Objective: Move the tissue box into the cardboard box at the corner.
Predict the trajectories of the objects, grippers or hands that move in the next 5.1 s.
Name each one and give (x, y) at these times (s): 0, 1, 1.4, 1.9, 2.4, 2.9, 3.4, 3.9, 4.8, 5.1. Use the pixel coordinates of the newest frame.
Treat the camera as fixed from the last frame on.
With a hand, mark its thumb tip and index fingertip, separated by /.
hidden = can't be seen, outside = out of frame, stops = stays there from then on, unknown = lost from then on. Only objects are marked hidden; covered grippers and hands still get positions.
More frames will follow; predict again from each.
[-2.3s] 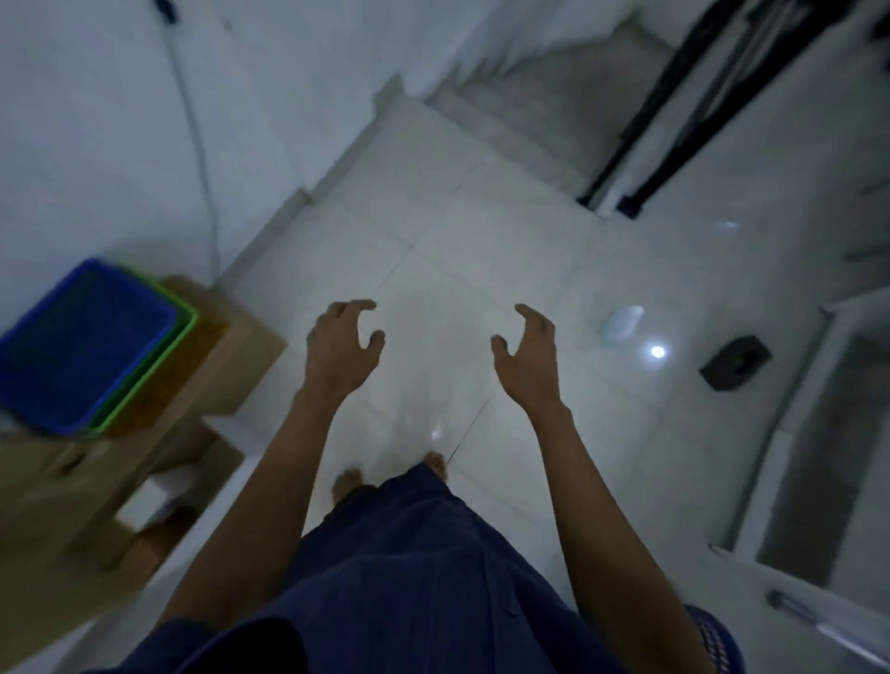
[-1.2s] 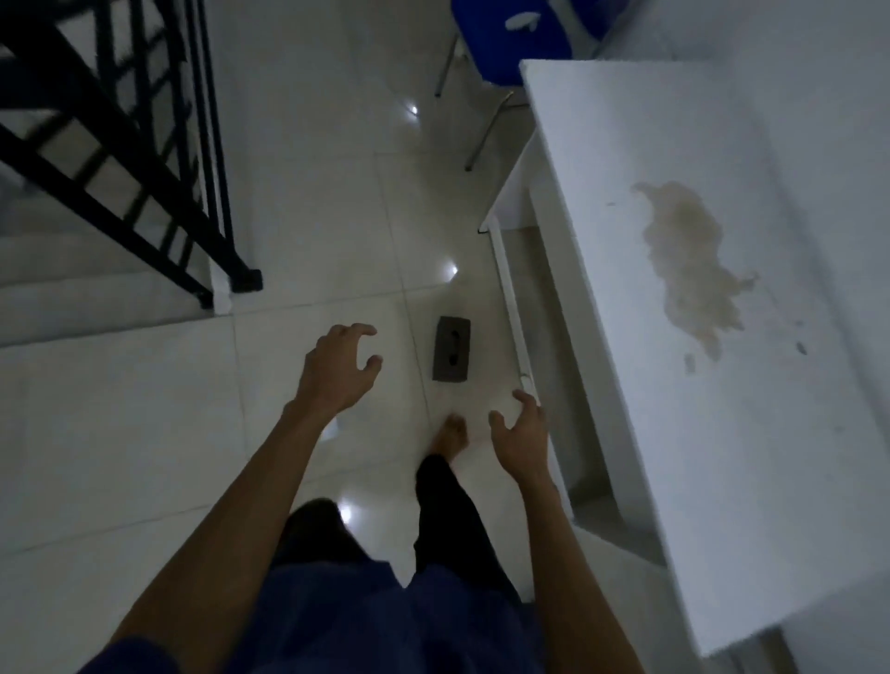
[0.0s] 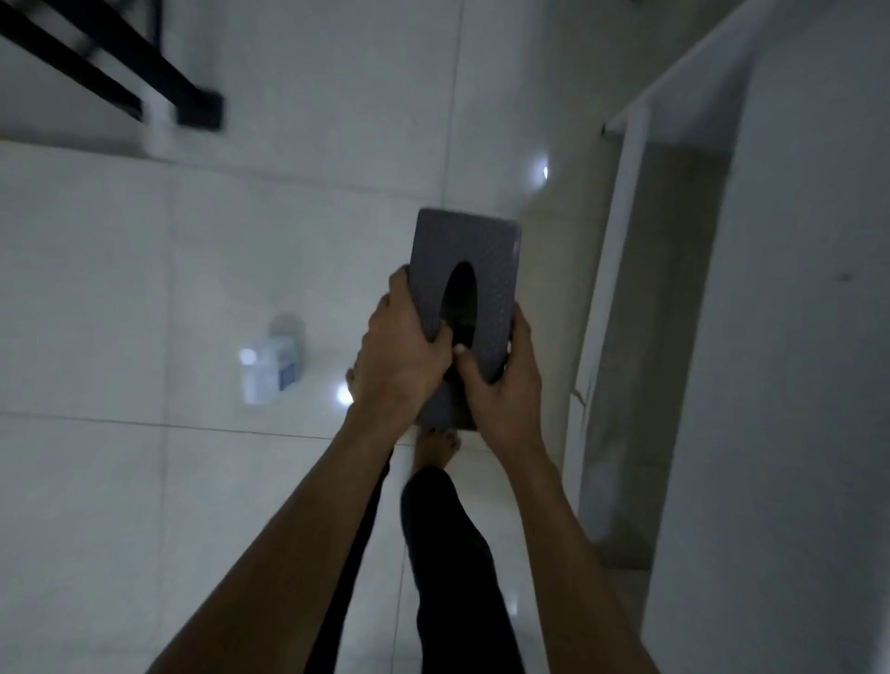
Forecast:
dark gray tissue box: (460, 313) hidden hidden hidden outside outside outside outside outside outside

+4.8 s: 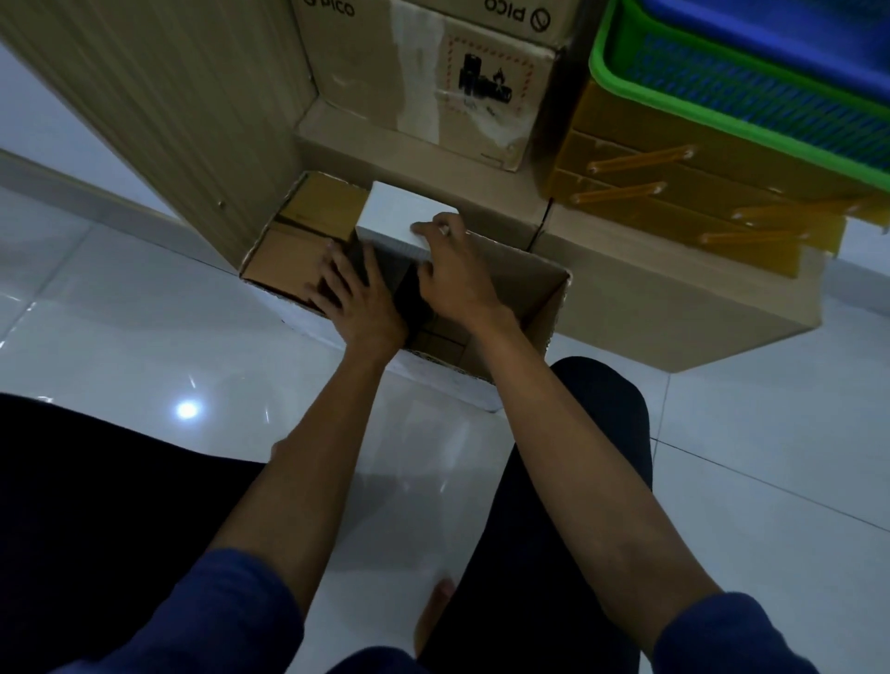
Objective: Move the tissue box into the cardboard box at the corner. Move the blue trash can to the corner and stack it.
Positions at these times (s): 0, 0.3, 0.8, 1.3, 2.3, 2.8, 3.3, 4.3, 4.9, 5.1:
dark gray tissue box: (389, 282) (386, 280) (387, 279) (410, 315) stops
left hand: (402, 315)/(360, 243) (410, 301)/(356, 252) (410, 311)/(360, 243) (438, 271)/(401, 211) unknown
right hand: (421, 265)/(418, 226) (420, 263)/(417, 227) (432, 275)/(425, 231) (491, 282)/(494, 230) unknown

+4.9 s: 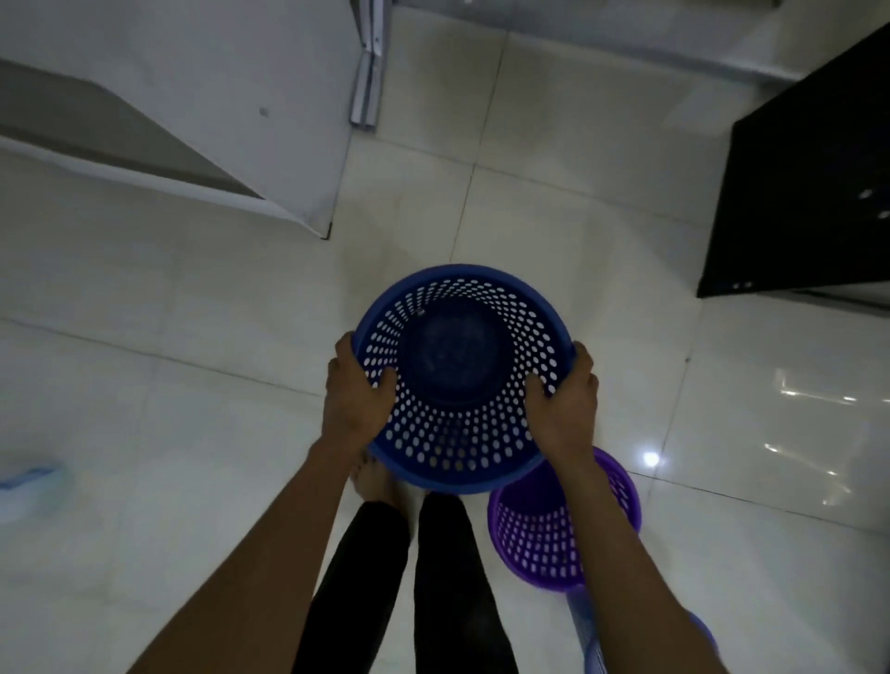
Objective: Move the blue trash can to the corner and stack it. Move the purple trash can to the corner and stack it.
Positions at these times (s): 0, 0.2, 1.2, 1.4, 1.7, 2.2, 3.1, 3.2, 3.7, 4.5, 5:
large dark blue perforated trash can: (460, 375) (404, 445) hidden hidden outside outside outside outside outside outside outside
left hand: (392, 365)/(360, 334) (260, 486)/(210, 436) unknown
right hand: (534, 372)/(576, 341) (510, 460)/(572, 393) unknown

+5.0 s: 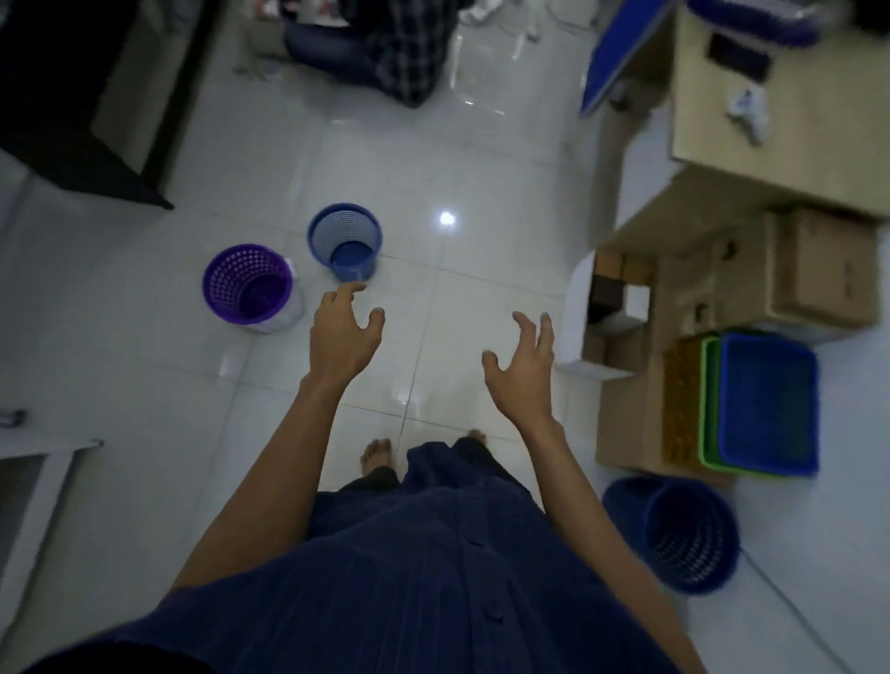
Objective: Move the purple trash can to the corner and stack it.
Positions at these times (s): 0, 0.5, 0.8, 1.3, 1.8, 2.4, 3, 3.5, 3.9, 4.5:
purple perforated trash can: (249, 285) (249, 285) (249, 285) (249, 285) (239, 277) (196, 210) (524, 451) (744, 608) (776, 583) (760, 557)
left hand: (379, 310)/(363, 286) (224, 259)/(198, 252) (165, 270)/(140, 275) (197, 284)/(170, 291) (218, 293)/(195, 295) (138, 207)/(107, 185) (509, 405)/(526, 366) (748, 557)/(768, 526) (772, 544)/(783, 520) (754, 522)/(768, 506)
right hand: (486, 353)/(514, 314) (328, 205)/(327, 166) (248, 192)/(240, 160) (242, 254)/(239, 228) (253, 261)/(252, 236) (240, 195)/(262, 167) (562, 505)/(610, 511) outside (795, 631)/(834, 652) (768, 593)/(795, 615)

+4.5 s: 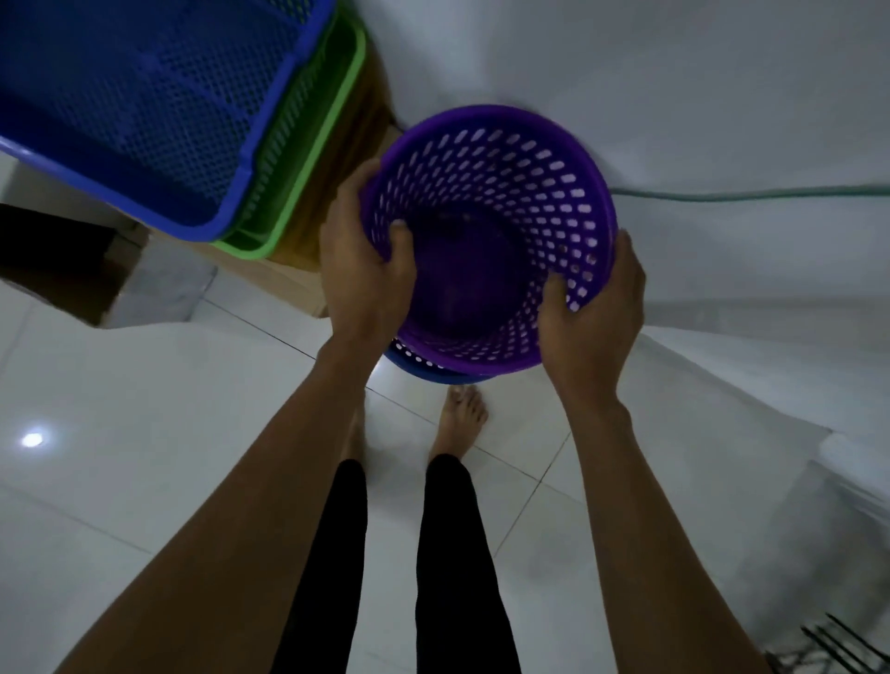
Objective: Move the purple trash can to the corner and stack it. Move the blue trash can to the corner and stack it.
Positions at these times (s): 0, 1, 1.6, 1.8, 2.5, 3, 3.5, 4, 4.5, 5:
purple perforated trash can: (483, 246) (455, 279) (476, 263) stops
left hand: (395, 228)/(368, 168) (432, 289)/(407, 247) outside unknown
right hand: (553, 277)/(620, 232) (479, 302)/(499, 257) unknown

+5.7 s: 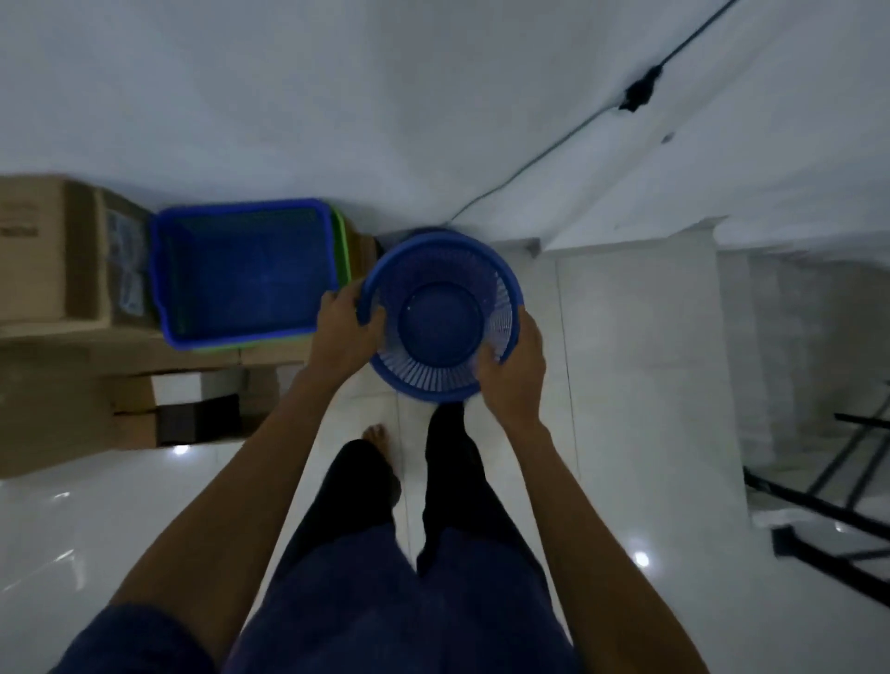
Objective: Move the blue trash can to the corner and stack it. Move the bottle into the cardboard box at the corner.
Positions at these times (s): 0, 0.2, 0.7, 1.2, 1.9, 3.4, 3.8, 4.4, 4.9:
small blue slotted trash can: (441, 317) (439, 283) (437, 291) (432, 284) stops
translucent plastic bottle with white cap: hidden hidden hidden (663, 635) (663, 635) (663, 635) (674, 644) outside outside
left hand: (377, 307)/(370, 285) (393, 267)/(387, 253) (410, 287)/(402, 279) (425, 304)/(414, 276) (622, 488)/(640, 440) (700, 663)/(717, 665) (695, 660)/(709, 663) outside outside
right hand: (491, 338)/(504, 307) (477, 289)/(493, 265) (456, 299)/(478, 278) (460, 313)/(486, 291) (660, 670)/outside (683, 671)/outside (688, 667)/(685, 670) outside outside

